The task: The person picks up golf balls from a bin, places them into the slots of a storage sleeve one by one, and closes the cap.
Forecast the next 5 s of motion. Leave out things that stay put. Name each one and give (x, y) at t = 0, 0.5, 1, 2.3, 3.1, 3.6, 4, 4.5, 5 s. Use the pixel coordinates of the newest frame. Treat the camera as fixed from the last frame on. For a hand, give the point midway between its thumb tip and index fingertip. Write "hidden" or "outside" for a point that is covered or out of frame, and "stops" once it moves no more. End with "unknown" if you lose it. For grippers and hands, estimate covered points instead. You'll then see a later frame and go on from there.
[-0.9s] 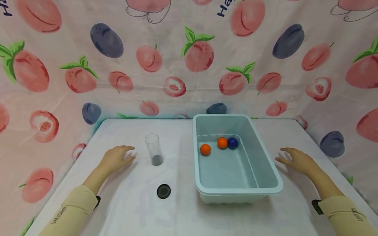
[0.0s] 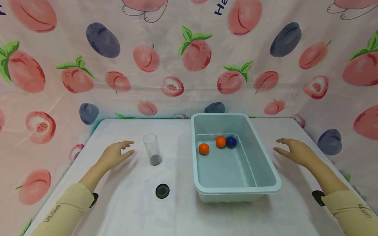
left hand: (135, 147) (137, 146) (140, 143) (146, 144) (152, 142) stops
right hand: (275, 146) (272, 137) (259, 130) (207, 137) (202, 139) (201, 143) (201, 145) (200, 148) (200, 149)

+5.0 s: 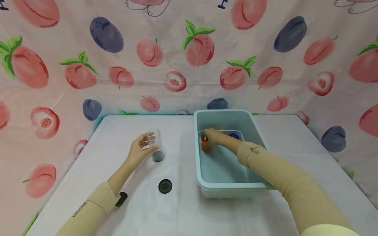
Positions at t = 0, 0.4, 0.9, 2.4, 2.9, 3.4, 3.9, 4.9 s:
clear plastic storage sleeve: (156, 145) (157, 144) (159, 141) (171, 134) (174, 134) (176, 135) stops
orange golf ball: (206, 145) (209, 143) (212, 140) (210, 126) (203, 123) (196, 119) (192, 118) (171, 147)
left hand: (158, 140) (159, 138) (162, 136) (176, 126) (178, 126) (183, 127) stops
right hand: (205, 144) (207, 142) (209, 138) (211, 124) (205, 119) (198, 115) (194, 114) (203, 116)

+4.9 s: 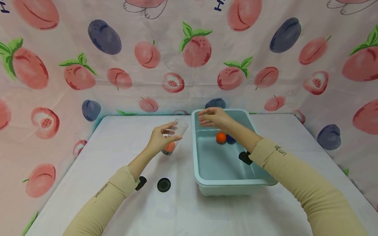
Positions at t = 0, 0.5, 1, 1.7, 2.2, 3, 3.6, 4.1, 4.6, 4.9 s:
orange golf ball: (221, 138) (221, 138) (221, 138) (221, 138) (221, 138) (218, 142) (218, 141) (215, 136) (212, 131) (209, 126)
right hand: (200, 116) (208, 124) (215, 128) (217, 133) (220, 135) (218, 144) (218, 144) (215, 140) (211, 132) (208, 127)

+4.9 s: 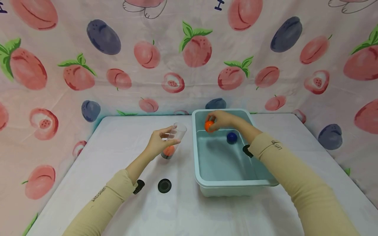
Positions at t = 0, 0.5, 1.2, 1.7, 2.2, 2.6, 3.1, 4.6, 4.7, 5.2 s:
orange golf ball: (210, 127) (207, 122) (203, 118) (194, 118) (189, 120) (181, 129) (175, 137) (172, 139) stops
right hand: (208, 127) (206, 122) (202, 117) (194, 117) (189, 119) (188, 118) (193, 118) (225, 131) stops

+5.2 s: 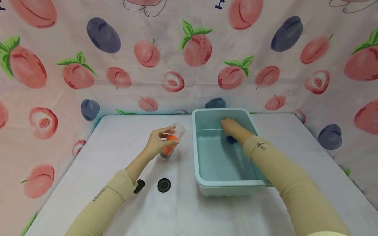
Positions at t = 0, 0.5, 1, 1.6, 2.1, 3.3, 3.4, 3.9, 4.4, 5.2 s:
clear plastic storage sleeve: (172, 141) (173, 140) (174, 140) (173, 141) (175, 139) (178, 136) stops
orange golf ball: (168, 151) (168, 150) (168, 150) (168, 150) (169, 148) (172, 146) (173, 145) stops
orange golf ball: (172, 140) (173, 140) (173, 140) (173, 140) (174, 139) (177, 135) stops
blue golf ball: (231, 139) (231, 139) (231, 144) (229, 142) (223, 136) (211, 123) (210, 121) (203, 117) (196, 118) (185, 126)
left hand: (178, 133) (178, 133) (179, 133) (178, 133) (180, 132) (183, 128) stops
right hand: (226, 130) (228, 132) (229, 147) (226, 144) (219, 139) (208, 121) (207, 120) (202, 114) (196, 113) (194, 113)

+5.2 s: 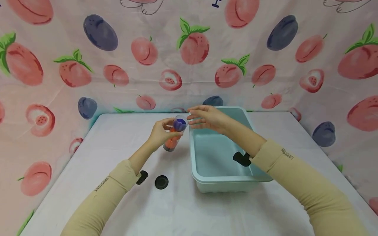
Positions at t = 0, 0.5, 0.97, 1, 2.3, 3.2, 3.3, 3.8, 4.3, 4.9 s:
clear plastic storage sleeve: (175, 133) (173, 133) (168, 129) (168, 129) (140, 138) (136, 142) stops
orange golf ball: (171, 143) (170, 142) (168, 138) (168, 138) (142, 147) (139, 151) stops
orange golf ball: (174, 134) (173, 134) (168, 131) (168, 131) (141, 140) (136, 144) stops
blue golf ball: (180, 125) (176, 123) (168, 121) (167, 121) (138, 132) (133, 136) stops
round black cap: (161, 182) (161, 182) (161, 182) (161, 182) (161, 182) (158, 177) (157, 178) (155, 184) (147, 170) (143, 140)
left hand: (181, 126) (177, 125) (171, 123) (170, 123) (140, 132) (136, 138) stops
right hand: (190, 111) (189, 112) (182, 142) (182, 144) (157, 187) (161, 184) (161, 183) (159, 182) (150, 171) (142, 138)

